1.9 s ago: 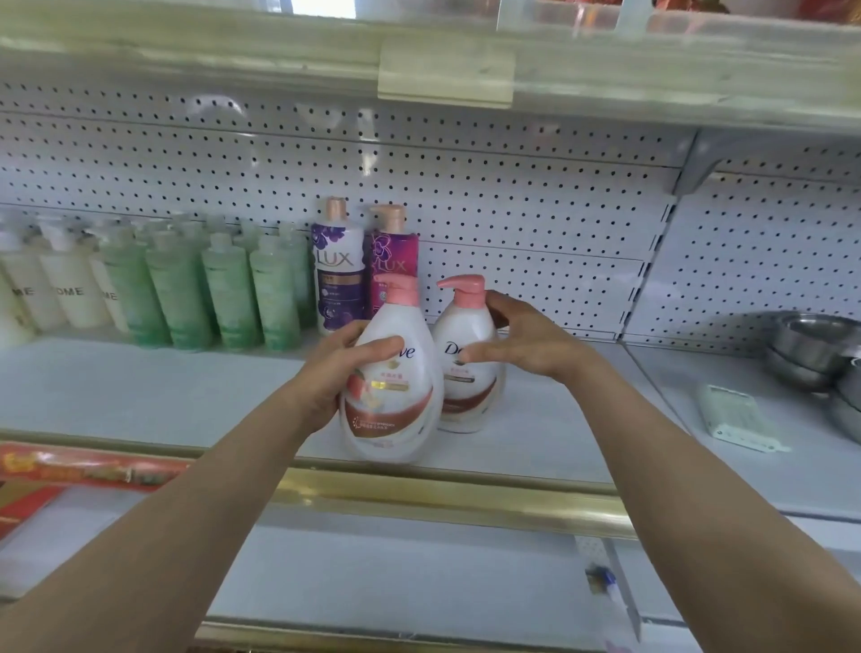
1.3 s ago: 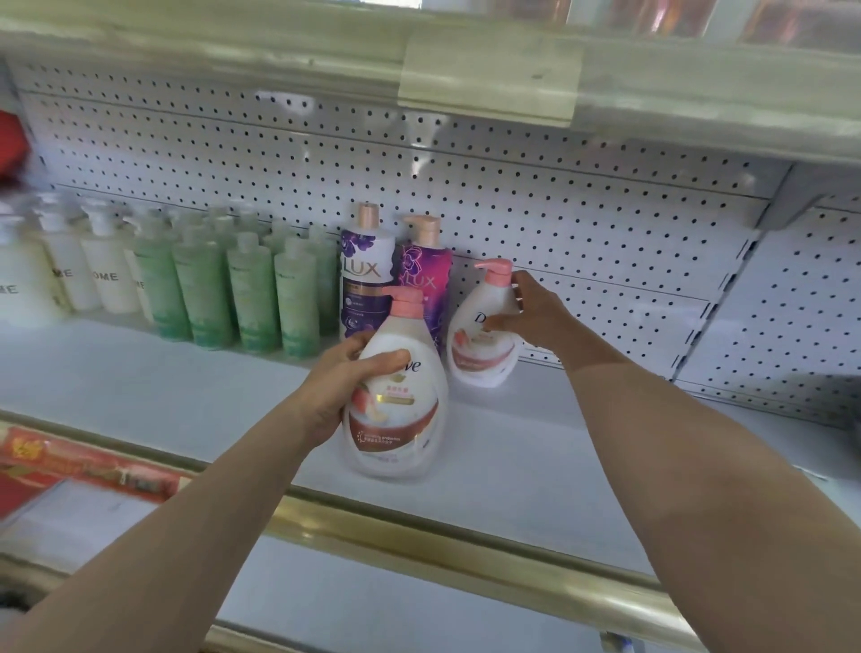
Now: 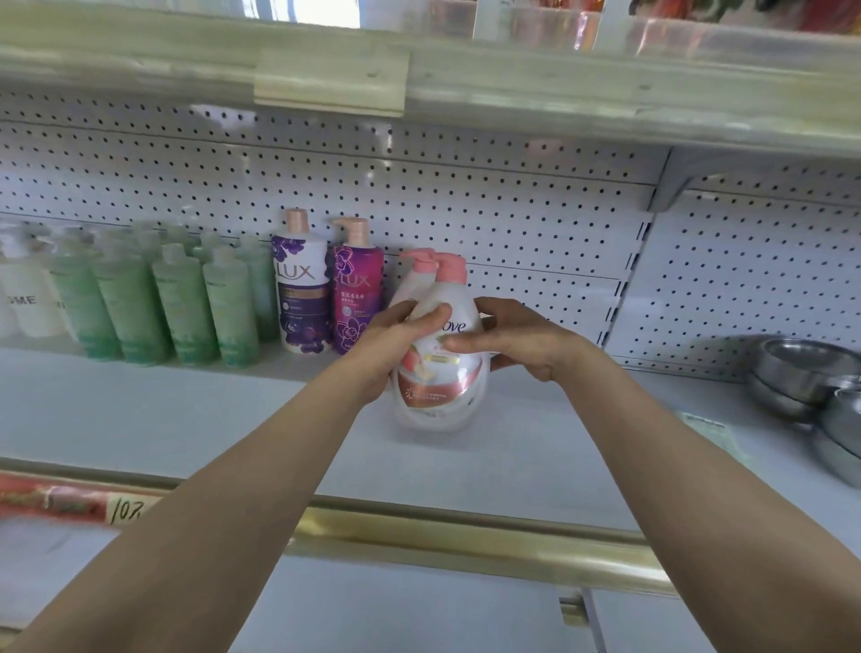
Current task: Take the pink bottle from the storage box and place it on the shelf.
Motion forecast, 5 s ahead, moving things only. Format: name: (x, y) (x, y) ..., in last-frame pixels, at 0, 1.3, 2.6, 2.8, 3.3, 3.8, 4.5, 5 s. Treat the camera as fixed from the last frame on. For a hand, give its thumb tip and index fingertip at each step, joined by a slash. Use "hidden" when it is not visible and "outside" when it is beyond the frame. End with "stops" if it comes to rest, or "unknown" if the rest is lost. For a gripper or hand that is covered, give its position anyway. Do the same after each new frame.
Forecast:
white Dove pump bottle: (441, 355) (420, 340) (432, 323) stops
left hand: (451, 311)/(438, 306) (359, 318)/(340, 284) (151, 641)/(155, 590) outside outside outside outside outside
right hand: (445, 345)/(446, 318) (413, 339)/(431, 296) outside/(303, 591) outside outside outside outside outside

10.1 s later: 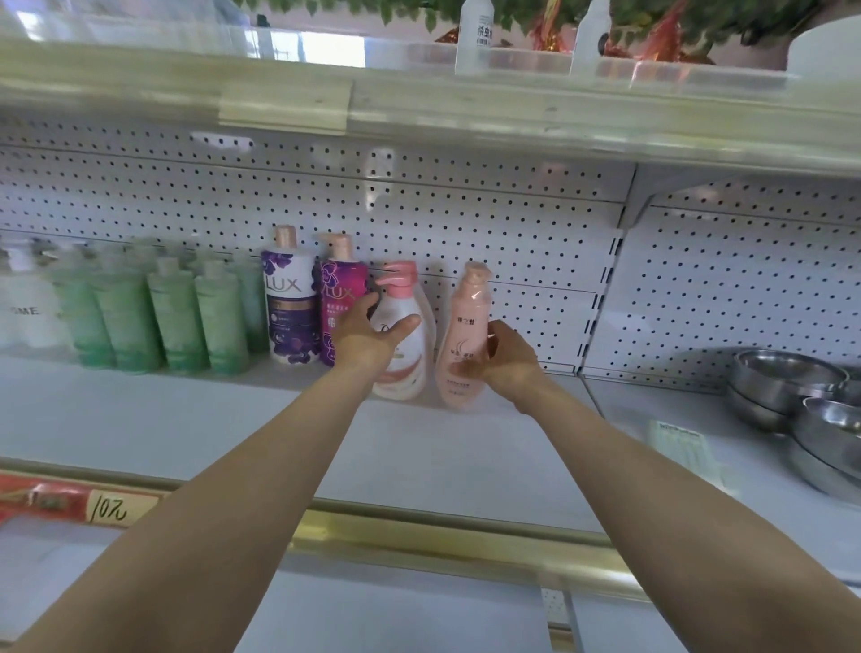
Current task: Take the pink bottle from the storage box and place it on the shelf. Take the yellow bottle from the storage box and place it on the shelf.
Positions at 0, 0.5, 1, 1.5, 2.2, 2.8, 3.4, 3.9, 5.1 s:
pink pump bottle: (464, 346) (461, 350) (457, 337) (458, 336) (466, 317) stops
left hand: (414, 314)/(378, 295) (419, 325)/(379, 295) (414, 331)/(378, 302) (414, 330)/(375, 300) (257, 382)/(235, 351) outside/(116, 620) outside outside outside
right hand: (450, 367)/(474, 341) (453, 374)/(478, 335) (450, 360)/(464, 327) (450, 360)/(478, 325) (328, 401)/(385, 363) outside/(281, 620) outside outside outside

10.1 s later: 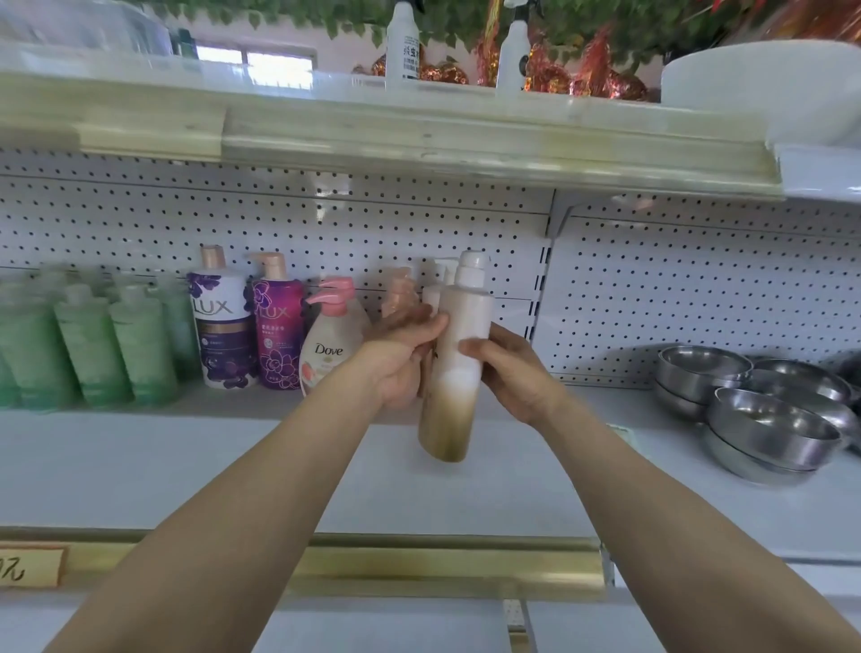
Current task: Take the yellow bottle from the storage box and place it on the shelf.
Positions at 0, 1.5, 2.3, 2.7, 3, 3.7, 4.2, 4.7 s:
pink pump bottle: (400, 303) (397, 351) stops
white and gold Olay bottle with leaf print: (455, 369) (454, 361) (451, 358) (450, 349) stops
left hand: (444, 318)/(444, 310) (402, 313)/(395, 297) (402, 325)/(395, 312) (305, 361)/(289, 316) (145, 419)/(141, 377) outside outside outside
right hand: (459, 351)/(451, 335) (451, 368)/(466, 339) (452, 368)/(481, 344) (396, 367)/(427, 304) (253, 439)/(331, 380) outside outside outside

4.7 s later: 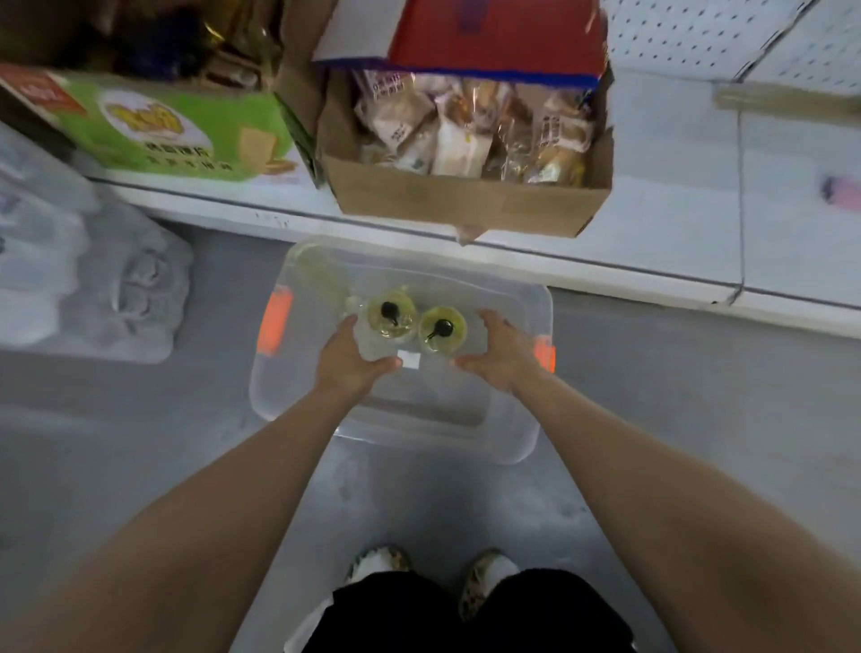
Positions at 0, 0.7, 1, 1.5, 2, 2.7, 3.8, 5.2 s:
yellow bottle with black pump: (391, 316) (384, 327) (360, 337) hidden hidden hidden hidden hidden
left hand: (404, 361)/(361, 315) (407, 336)/(376, 303) (383, 335)/(378, 321) unknown
right hand: (449, 362)/(477, 309) (423, 346)/(441, 309) (448, 329)/(451, 330) unknown

